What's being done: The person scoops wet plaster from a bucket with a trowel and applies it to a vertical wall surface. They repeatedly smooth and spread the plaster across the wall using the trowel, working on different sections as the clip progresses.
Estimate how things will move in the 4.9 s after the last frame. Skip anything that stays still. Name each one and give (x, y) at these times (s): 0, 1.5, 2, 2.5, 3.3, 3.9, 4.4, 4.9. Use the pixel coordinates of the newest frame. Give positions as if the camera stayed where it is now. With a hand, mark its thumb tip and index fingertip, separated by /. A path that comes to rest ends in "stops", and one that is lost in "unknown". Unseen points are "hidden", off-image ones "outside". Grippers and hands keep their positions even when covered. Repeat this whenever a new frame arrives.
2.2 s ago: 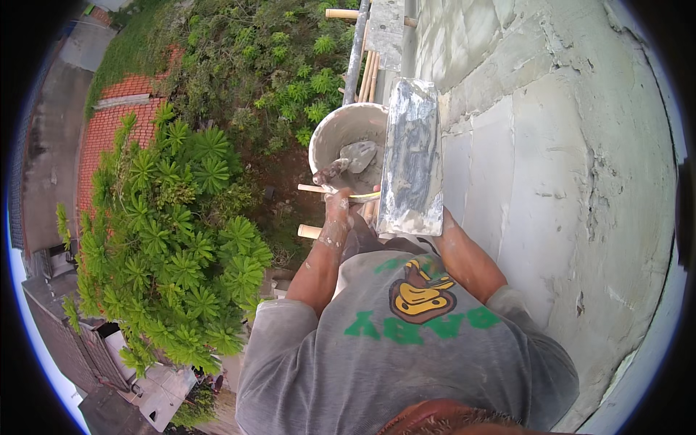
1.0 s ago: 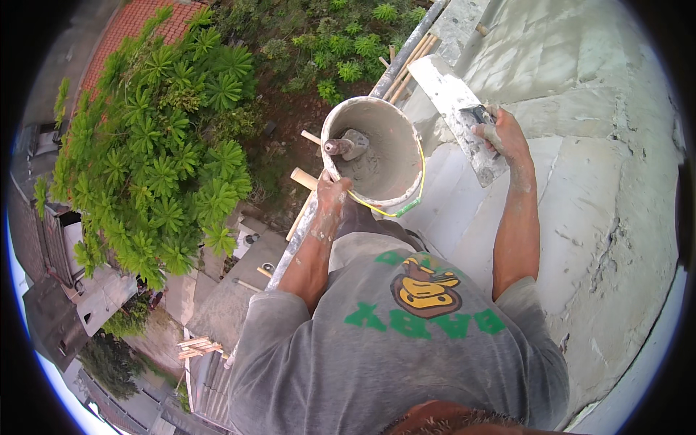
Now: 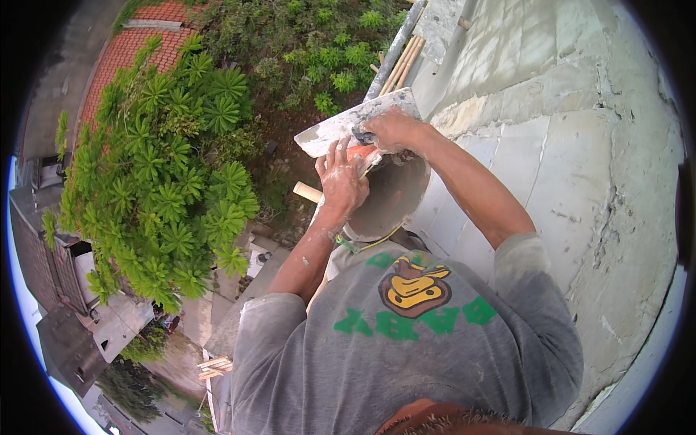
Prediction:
plaster bucket with yellow handle: (383, 191) (370, 179) (377, 175) (381, 188) (388, 190) (338, 156) (342, 162) (333, 177)
rectangular plastering float: (357, 123) (310, 151) (316, 143) (320, 162) (331, 159) (275, 185) (304, 202) (291, 214)
pointed trowel with wooden handle: hidden (388, 158) (376, 133) (400, 163) (390, 212) (370, 166) hidden (647, 123)
left hand: (359, 181)/(358, 162) (341, 153)/(342, 144) (351, 144)/(352, 135) (353, 166)/(356, 155) (367, 158)/(379, 145) (300, 152)/(297, 154) (317, 179)/(311, 174) (306, 191)/(302, 186)
right hand: (381, 140)/(374, 135) (406, 163)/(405, 155) (399, 141)/(389, 127) (419, 178)/(421, 173) (412, 221)/(413, 214) (401, 205)/(402, 197) (549, 66)/(550, 57) (563, 86)/(560, 97)

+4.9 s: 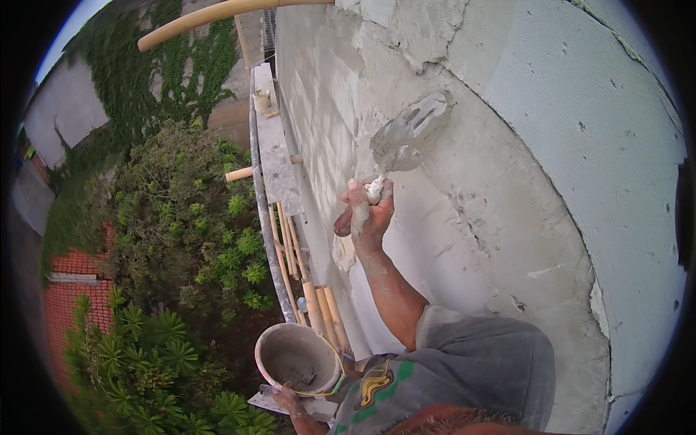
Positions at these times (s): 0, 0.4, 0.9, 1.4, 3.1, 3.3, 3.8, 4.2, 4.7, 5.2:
plaster bucket with yellow handle: (298, 360) (294, 366) (307, 351) (304, 355) (319, 348) (326, 344) (297, 331) (292, 336) (306, 346) (296, 346)
rectangular plastering float: (291, 406) (288, 410) (281, 391) (288, 397) (276, 386) (276, 378) (283, 384) (289, 389) (288, 394) (282, 395)
pointed trowel with wooden handle: (394, 154) (401, 115) (390, 71) (427, 126) (331, 350) (334, 351) (314, 330) (348, 234) (417, 110) (418, 118)
left hand: (288, 383)/(282, 382) (285, 388)/(281, 389) (290, 375)/(287, 374) (290, 378)/(287, 377) (294, 366)/(283, 366) (299, 362)/(288, 359) (274, 356)/(274, 357) (273, 363)/(269, 360) (283, 365)/(281, 364) (277, 367)/(276, 370)
right hand: (355, 182)/(362, 187) (360, 128)/(366, 137) (345, 83)/(352, 90) (372, 124)/(375, 134) (348, 333)/(343, 328) (353, 335)/(350, 330) (349, 333)/(349, 324) (355, 268)/(357, 262) (401, 129)/(403, 133) (398, 132)/(397, 138)

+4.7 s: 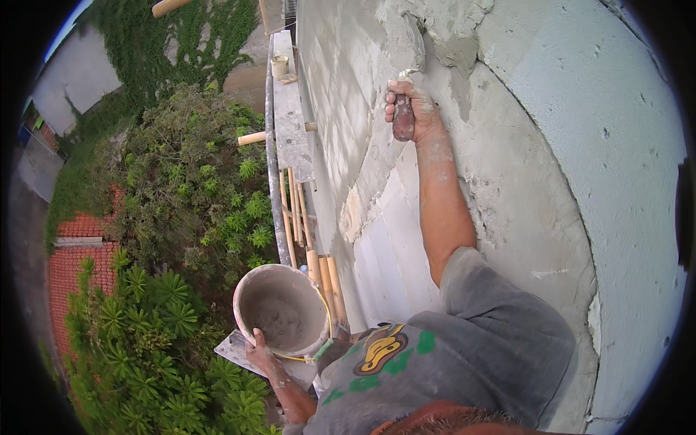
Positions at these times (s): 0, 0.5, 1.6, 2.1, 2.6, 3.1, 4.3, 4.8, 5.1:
plaster bucket with yellow handle: (282, 311) (272, 311) (290, 325) (288, 323) stops
pointed trowel with wooden handle: (410, 63) (411, 71) (379, 55) (399, 41) (391, 32) (406, 40) (406, 62) (432, 58) (418, 56)
left hand: (255, 329)/(255, 328) (250, 330)/(250, 333) (267, 341)/(269, 349) (265, 339)/(267, 348) (268, 339)/(270, 349) (266, 342)/(267, 351) stops
right hand: (391, 81)/(393, 87) (387, 85)/(387, 91) (340, 78)/(344, 86) (361, 55)/(365, 63) (369, 43)/(370, 50) (367, 54)/(365, 61) (364, 85)/(371, 94) (408, 81)/(402, 91) (382, 81)/(386, 91)

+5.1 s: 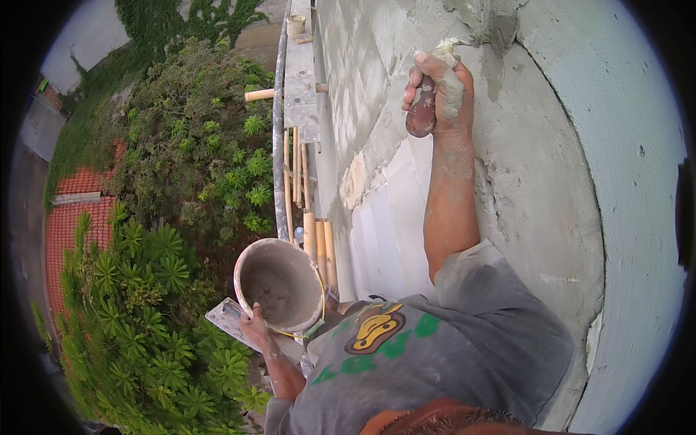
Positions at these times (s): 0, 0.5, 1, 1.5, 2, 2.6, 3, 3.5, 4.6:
plaster bucket with yellow handle: (278, 286) (281, 282) (280, 288) (281, 283) (277, 287) (276, 283) (292, 305) (293, 306) (260, 284)
rectangular plastering float: (249, 331) (247, 328) (247, 334) (248, 327) (252, 334) (241, 326) (238, 322) (233, 324) (251, 338)
pointed trowel with wooden handle: (462, 38) (447, 50) (477, 86) (480, 79) (523, 131) (296, 266) (294, 284) (297, 316) (302, 238)
left hand: (256, 305)/(256, 309) (255, 302)/(255, 308) (257, 307)/(256, 309) (256, 304)/(253, 304) (255, 309)/(253, 305) (255, 300)/(247, 303) (264, 309)/(254, 304) (263, 316)/(254, 314) (240, 316)/(236, 310)
right hand: (420, 55)/(421, 66) (408, 61)/(407, 74) (427, 99)/(430, 106) (430, 95)/(432, 101) (446, 119)/(453, 118) (323, 252)/(318, 243) (320, 277)/(314, 271) (322, 301)/(315, 296) (336, 278)/(334, 266)

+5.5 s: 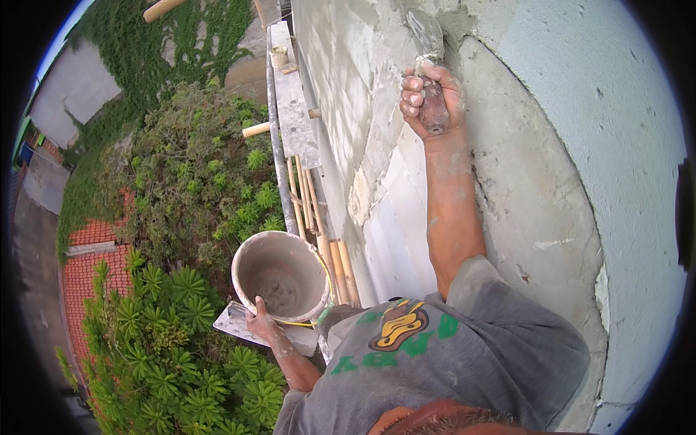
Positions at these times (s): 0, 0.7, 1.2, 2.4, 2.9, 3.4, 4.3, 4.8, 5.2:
plaster bucket with yellow handle: (281, 277) (288, 288) (286, 291) (289, 289) (283, 288) (280, 282) (282, 280) (272, 269) (274, 281)
rectangular plastering float: (261, 330) (268, 338) (265, 339) (265, 338) (263, 338) (254, 334) (245, 325) (249, 326) (264, 333)
pointed trowel with wooden handle: (428, 52) (379, 51) (420, 36) (390, 37) (340, 79) (297, 263) (296, 298) (271, 280) (285, 210)
left hand: (258, 297)/(255, 296) (266, 309)/(265, 309) (265, 310)/(264, 312) (269, 309)/(265, 308) (263, 311)/(260, 309) (262, 310)/(257, 311) (273, 312)/(267, 314) (268, 314)/(256, 310) (264, 316)/(256, 312)
right hand: (430, 66)/(414, 70) (364, 67)/(359, 74) (401, 50)/(394, 59) (381, 53)/(376, 60) (334, 125)/(339, 107) (319, 253)/(316, 244) (321, 281)/(315, 277) (306, 289)/(308, 283) (319, 242)/(319, 237)

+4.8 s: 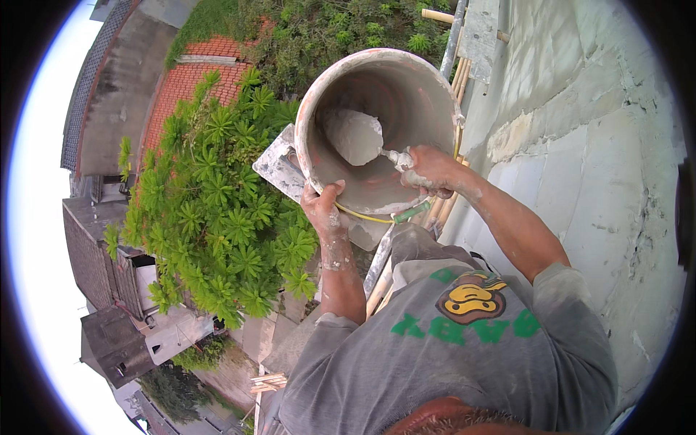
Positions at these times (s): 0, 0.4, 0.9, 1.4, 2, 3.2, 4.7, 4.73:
plaster bucket with yellow handle: (377, 132) (372, 149) (373, 187) (372, 171) (373, 199) (384, 200) (389, 190) (389, 190)
rectangular plastering float: (304, 183) (321, 200) (327, 234) (321, 215) (321, 231) (332, 226) (332, 215) (333, 216)
pointed trowel with wooden handle: (369, 145) (441, 66) hidden hidden hidden hidden hidden hidden
left hand: (336, 182)/(326, 168) (334, 182)/(328, 171) (342, 211)/(339, 201) (337, 195)/(337, 184) (341, 215)/(339, 212) (354, 213)/(352, 211) (353, 208)/(351, 207) (354, 206)/(351, 206)
right hand: (404, 182)/(410, 176) (464, 135)/(466, 130) unknown

